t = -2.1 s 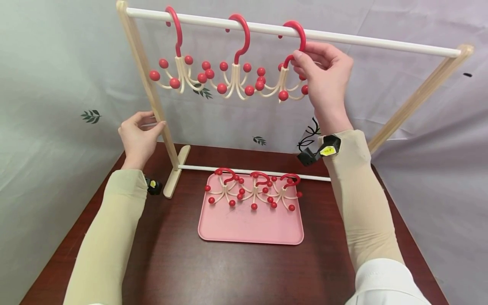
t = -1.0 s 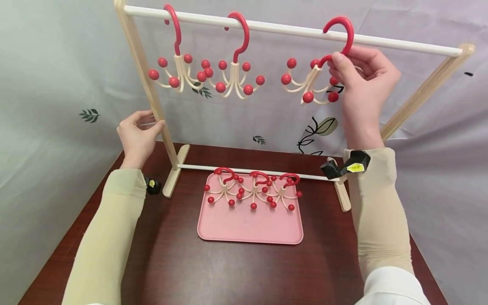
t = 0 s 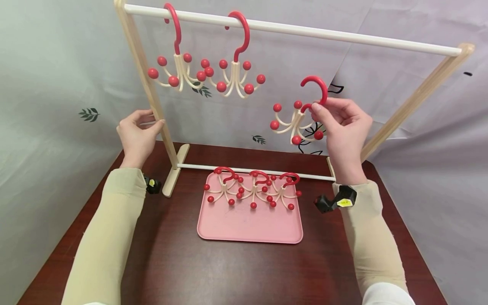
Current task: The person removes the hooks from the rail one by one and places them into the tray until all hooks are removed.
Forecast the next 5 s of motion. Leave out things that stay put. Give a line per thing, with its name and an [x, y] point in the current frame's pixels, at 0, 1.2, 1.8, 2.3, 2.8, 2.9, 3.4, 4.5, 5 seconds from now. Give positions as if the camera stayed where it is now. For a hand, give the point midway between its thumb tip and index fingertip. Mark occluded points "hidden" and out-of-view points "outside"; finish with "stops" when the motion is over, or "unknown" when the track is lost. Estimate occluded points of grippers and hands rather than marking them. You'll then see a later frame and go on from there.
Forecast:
red and cream multi-prong hook: [298, 117] [259, 175] [233, 203] [226, 213] stops
right hand: [317, 100] [269, 164] [239, 196] [228, 207] [224, 207] [223, 207] [223, 210] [231, 192] [252, 128]

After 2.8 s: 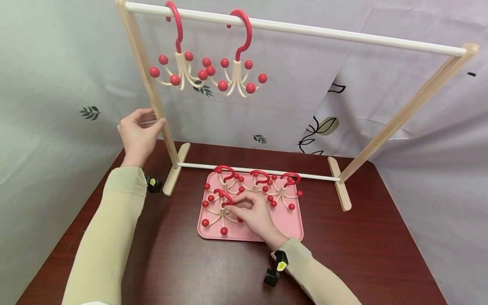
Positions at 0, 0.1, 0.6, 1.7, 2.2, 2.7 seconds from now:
right hand: [224, 206] [224, 207] [223, 209] [231, 191] [253, 128] unknown

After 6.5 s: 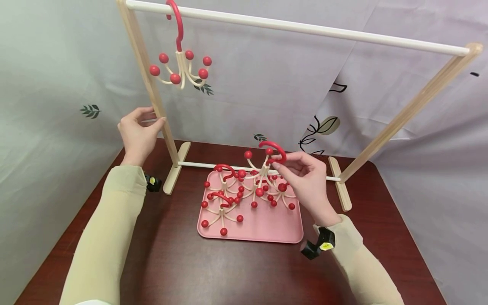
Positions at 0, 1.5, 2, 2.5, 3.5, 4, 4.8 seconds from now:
red and cream multi-prong hook: [265, 169] [258, 216] stops
right hand: [274, 162] [263, 212] [262, 213] [264, 213] [266, 185] [260, 169] [235, 120]

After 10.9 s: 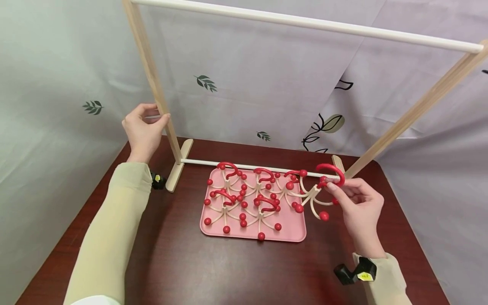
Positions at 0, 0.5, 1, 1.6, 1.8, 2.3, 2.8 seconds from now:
red and cream multi-prong hook: [314, 191] [302, 210] [296, 215] [293, 216] [292, 216] [289, 216] hidden
right hand: [332, 185] [316, 205] [306, 210] [301, 210] stops

